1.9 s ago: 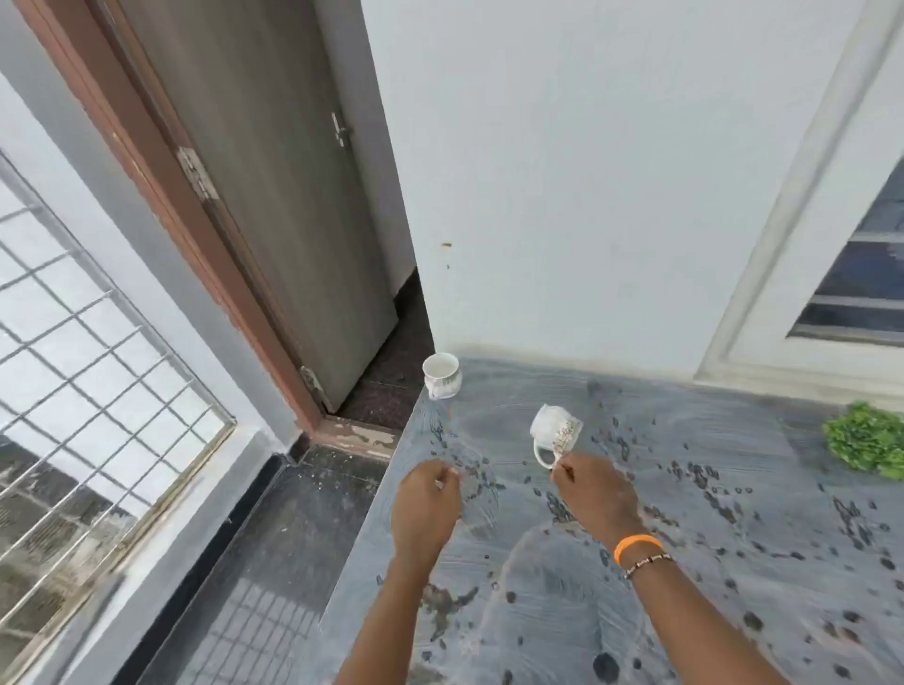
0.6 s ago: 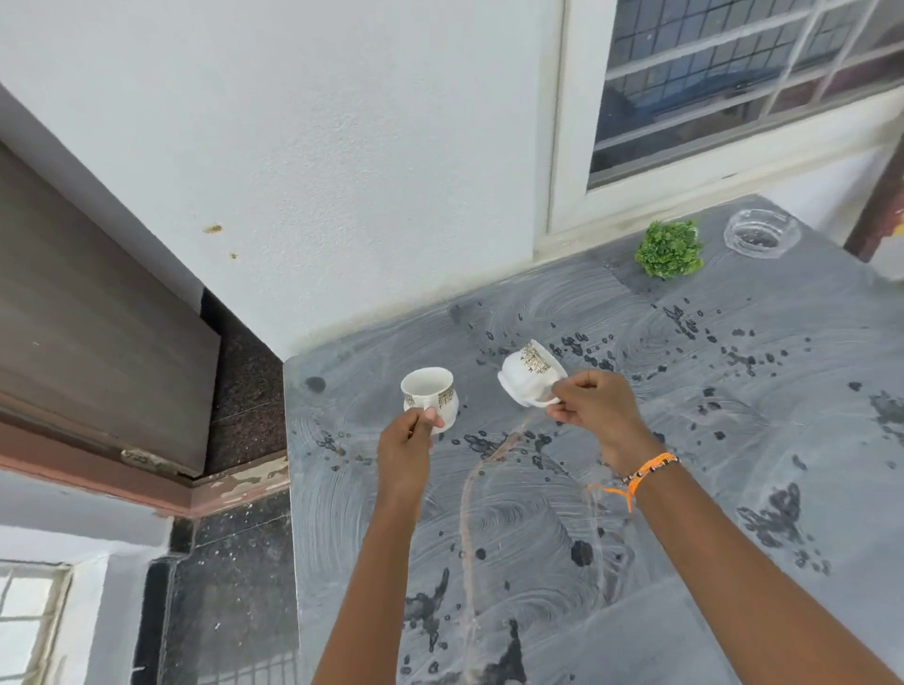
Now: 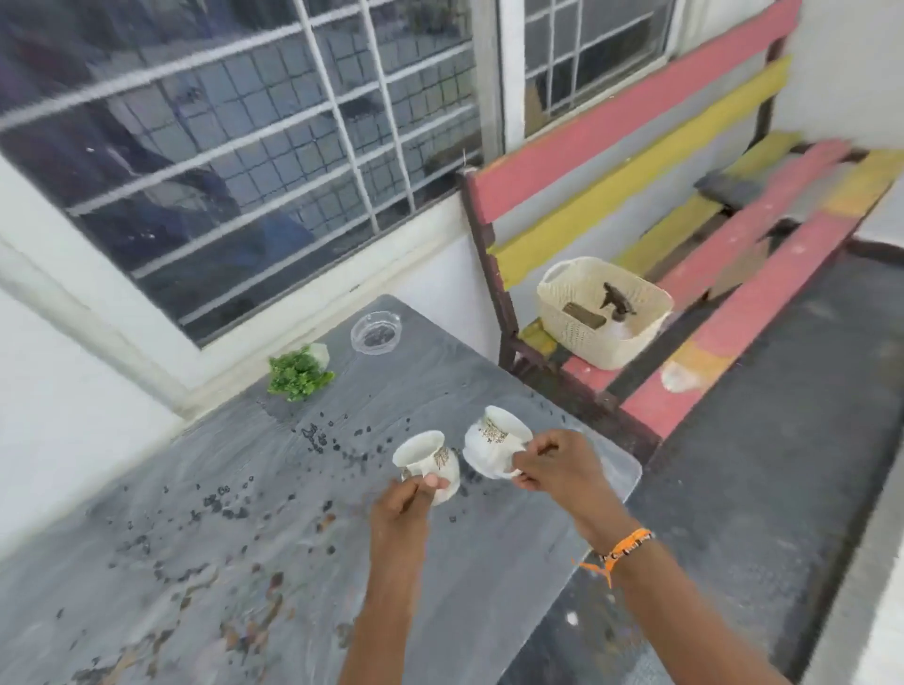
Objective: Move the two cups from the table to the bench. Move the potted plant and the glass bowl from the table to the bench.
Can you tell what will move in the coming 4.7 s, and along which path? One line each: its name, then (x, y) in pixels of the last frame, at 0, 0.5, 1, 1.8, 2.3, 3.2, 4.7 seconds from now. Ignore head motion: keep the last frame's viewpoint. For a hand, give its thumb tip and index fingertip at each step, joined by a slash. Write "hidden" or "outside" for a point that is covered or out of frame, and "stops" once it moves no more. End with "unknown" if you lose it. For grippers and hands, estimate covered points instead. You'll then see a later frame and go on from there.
white cup with gold pattern: (496, 442) (709, 358) (710, 371) (690, 370) stops
white cup with gold pattern: (428, 465) (657, 360) (671, 381) (663, 383) stops
small green potted plant: (299, 371) (299, 371) (299, 371) (299, 371) (299, 371) (299, 371) (382, 331)
clear glass bowl: (376, 332) (376, 332) (376, 332) (376, 332) (376, 332) (376, 332) (435, 317)
left hand: (434, 476)/(450, 483) (678, 372)/(677, 377) (686, 386)/(683, 393) (687, 408)/(684, 405) (654, 377)/(654, 364) (344, 369)/(347, 374) (409, 345)/(370, 342)
right hand: (515, 462)/(521, 464) (721, 373)/(729, 377) (720, 382)/(724, 384) (705, 386)/(708, 386) (660, 361)/(659, 360) (395, 337)/(395, 349) (454, 319)/(464, 314)

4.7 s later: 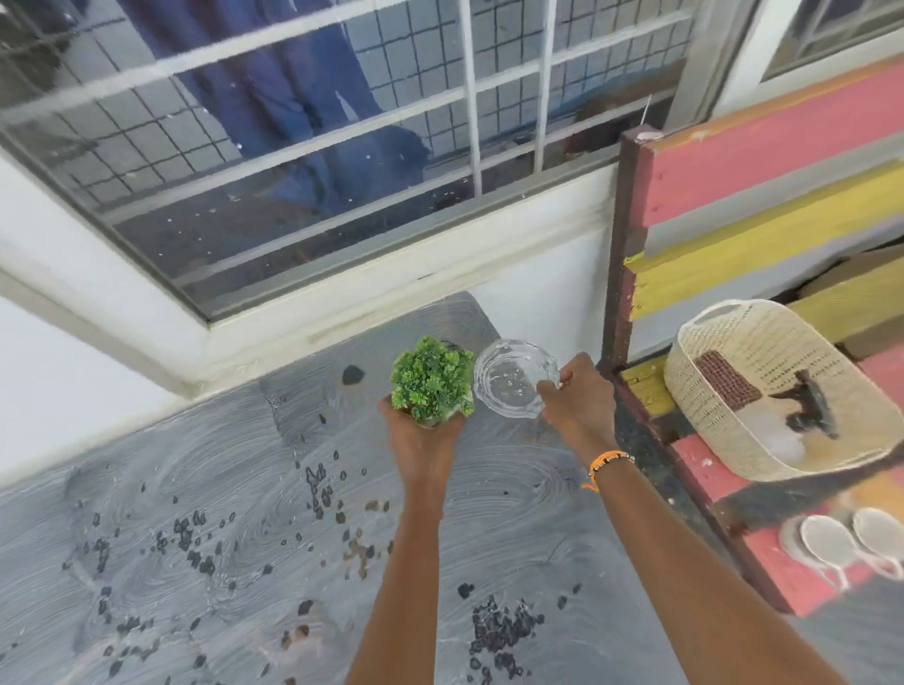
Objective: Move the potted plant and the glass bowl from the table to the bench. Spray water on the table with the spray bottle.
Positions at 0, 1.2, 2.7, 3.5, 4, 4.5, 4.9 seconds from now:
small green potted plant: (432, 381) outside outside outside outside outside hidden
clear glass bowl: (516, 377) outside outside outside outside hidden hidden
white spray bottle with black nozzle: (781, 425) (781, 425) (781, 425) (777, 434) (823, 397) outside outside
left hand: (466, 409)/(412, 390) outside outside (834, 466)/(833, 448) (831, 473)/(846, 450) outside outside
right hand: (544, 383)/(561, 381) outside outside (796, 437)/(775, 416) (849, 397)/(842, 385) outside outside

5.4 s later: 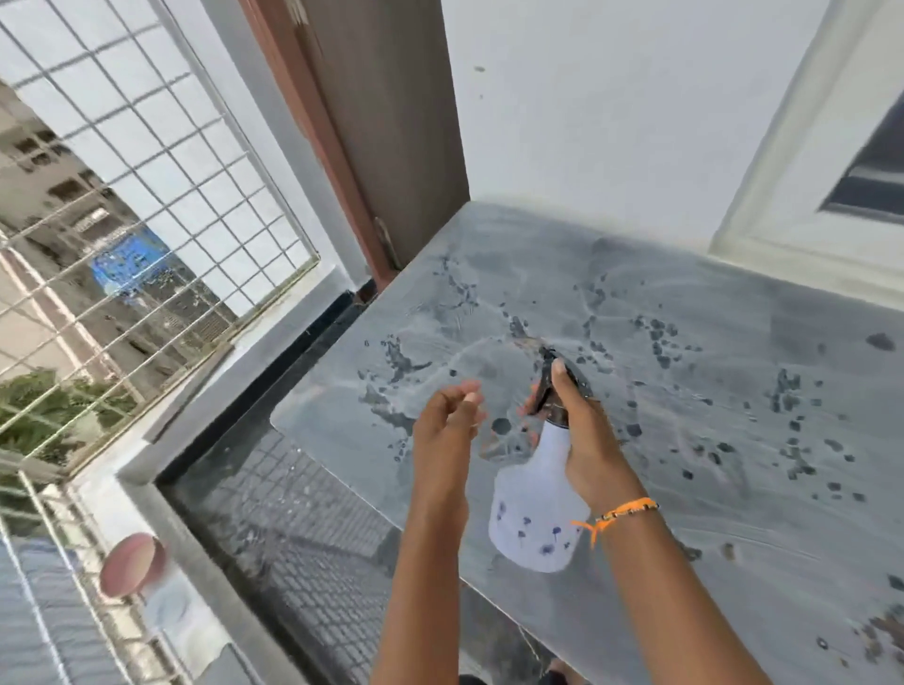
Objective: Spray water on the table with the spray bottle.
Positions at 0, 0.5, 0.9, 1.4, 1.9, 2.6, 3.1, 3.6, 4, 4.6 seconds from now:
white spray bottle with black nozzle: (540, 487) (475, 393) (490, 381) (604, 457) (830, 635) (647, 670) (414, 578) (304, 545) (331, 602) outside
left hand: (477, 395)/(485, 386) (456, 318)/(462, 319) (489, 324)/(496, 332) (601, 389)/(607, 400) (749, 543)/(763, 557) (608, 534)/(624, 508) (412, 503)/(406, 446) (327, 476)/(311, 424) (371, 506)/(384, 455) (446, 557)/(488, 527)
right hand: (550, 362)/(528, 398) (507, 300)/(493, 332) (554, 304)/(536, 331) (703, 393)/(680, 412) outside (733, 555)/(727, 577) (455, 454)/(444, 478) (305, 450)/(314, 462) (370, 494)/(371, 515) (498, 589)/(493, 616)

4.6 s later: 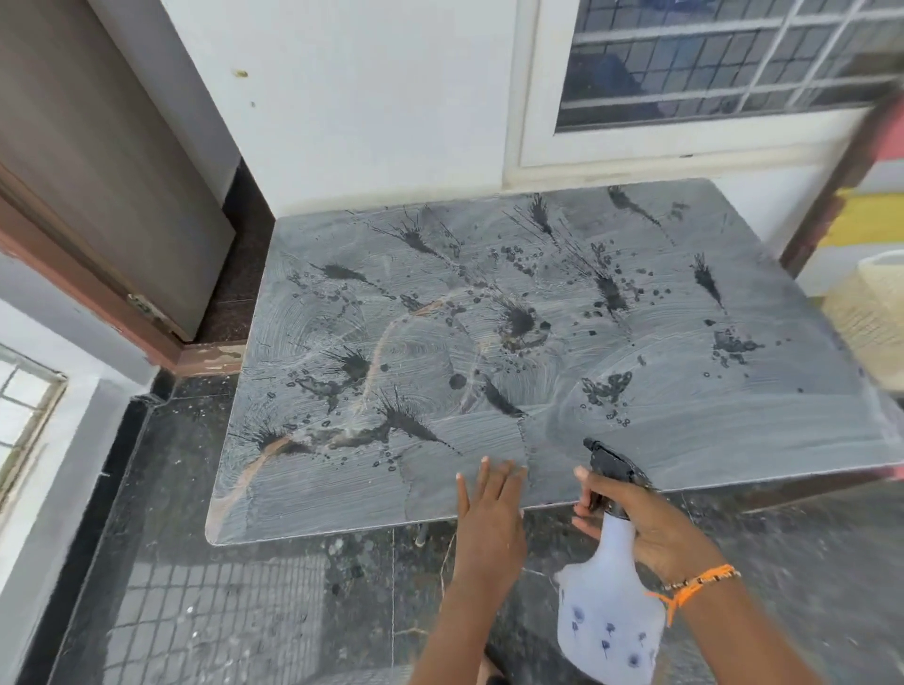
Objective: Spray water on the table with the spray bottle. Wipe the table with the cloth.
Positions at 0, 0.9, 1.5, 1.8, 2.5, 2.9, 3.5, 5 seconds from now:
white spray bottle with black nozzle: (610, 593) outside outside outside outside outside stops
red checkered cloth: (888, 317) (888, 317) (888, 317) (888, 317) (888, 317) (888, 317) (888, 317) (773, 331)
left hand: (503, 503)/(518, 453) (773, 475)/(775, 428) (817, 370)/(804, 330) (882, 339)/(876, 323) outside outside outside (822, 289)/(833, 290)
right hand: (572, 476)/(582, 497) (898, 453)/(895, 471) (885, 319)/outside outside outside outside outside (846, 255)/(831, 266)

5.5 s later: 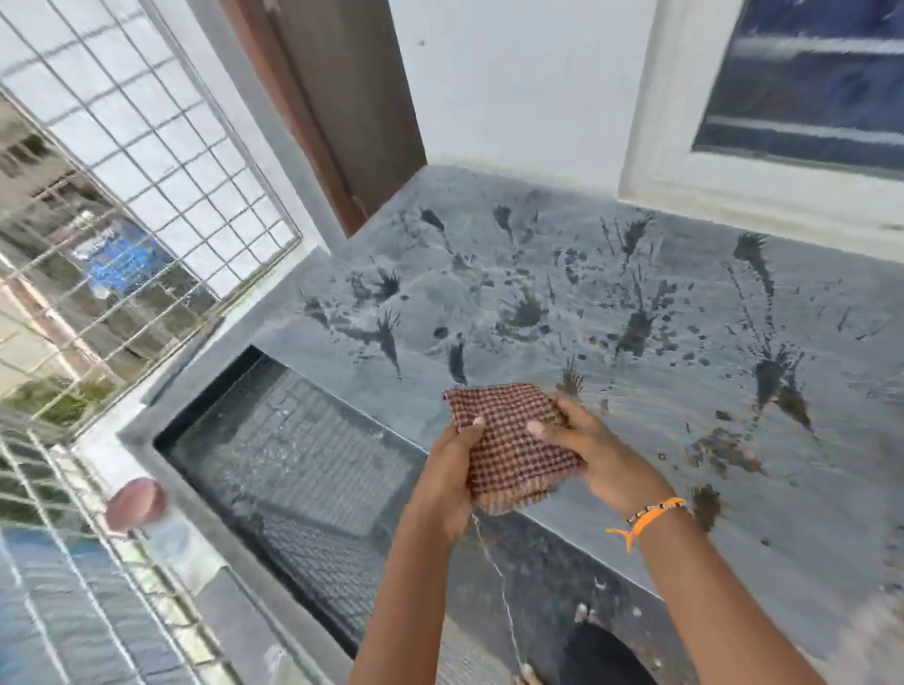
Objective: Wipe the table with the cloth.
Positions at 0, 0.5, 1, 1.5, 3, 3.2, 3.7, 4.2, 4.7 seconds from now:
red checkered cloth: (511, 443) (451, 334) (427, 287) (386, 276) (513, 248) (467, 252) (482, 205) (450, 208) (509, 218)
left hand: (484, 421)/(498, 415) (404, 345)/(403, 332) (375, 301)/(381, 285) (317, 285)/(317, 254) (385, 249)/(366, 216) (386, 250)/(364, 214) (395, 249)/(374, 208) (396, 252)/(373, 208) (430, 249)/(429, 220)
right hand: (528, 426)/(517, 403) (437, 308)/(441, 287) (420, 239)/(420, 234) (339, 258)/(353, 238) (461, 224)/(486, 205) (418, 223)/(436, 201) (443, 183)/(456, 166) (412, 185)/(423, 164) (471, 192)/(481, 174)

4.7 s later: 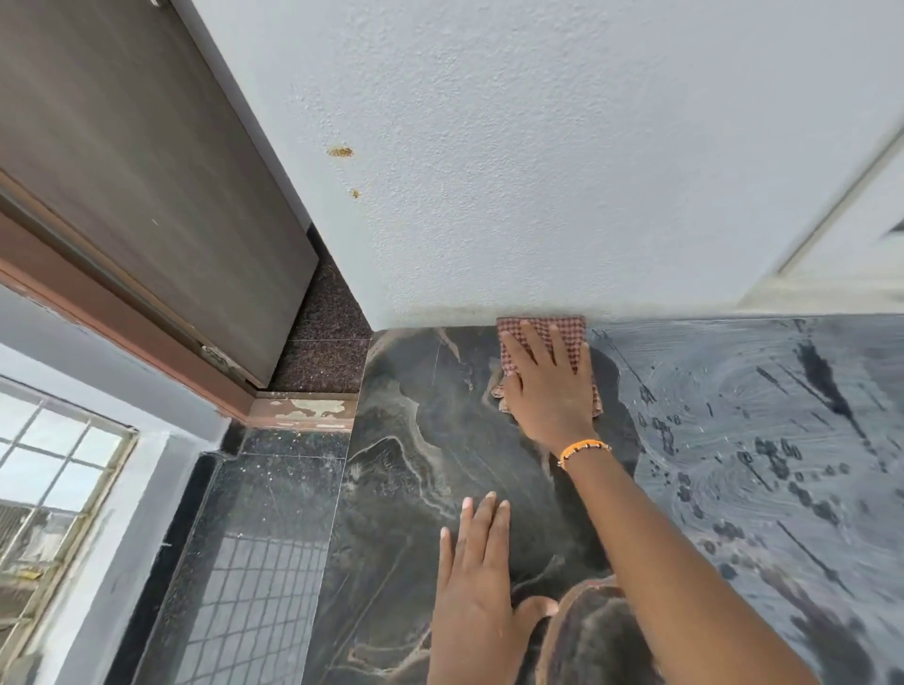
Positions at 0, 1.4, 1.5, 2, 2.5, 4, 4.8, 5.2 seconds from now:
red checkered cloth: (545, 363) (787, 596) (658, 574) (656, 618) outside outside outside outside
left hand: (556, 567)/(497, 479) outside/(495, 601) outside/(460, 604) outside/(489, 683) outside/(530, 660) outside/(856, 598) outside/(805, 486) outside/(796, 485)
right hand: (512, 371)/(508, 330) (716, 566)/(757, 513) (601, 561)/(627, 499) (630, 648)/(619, 560) outside/(653, 610) outside outside outside

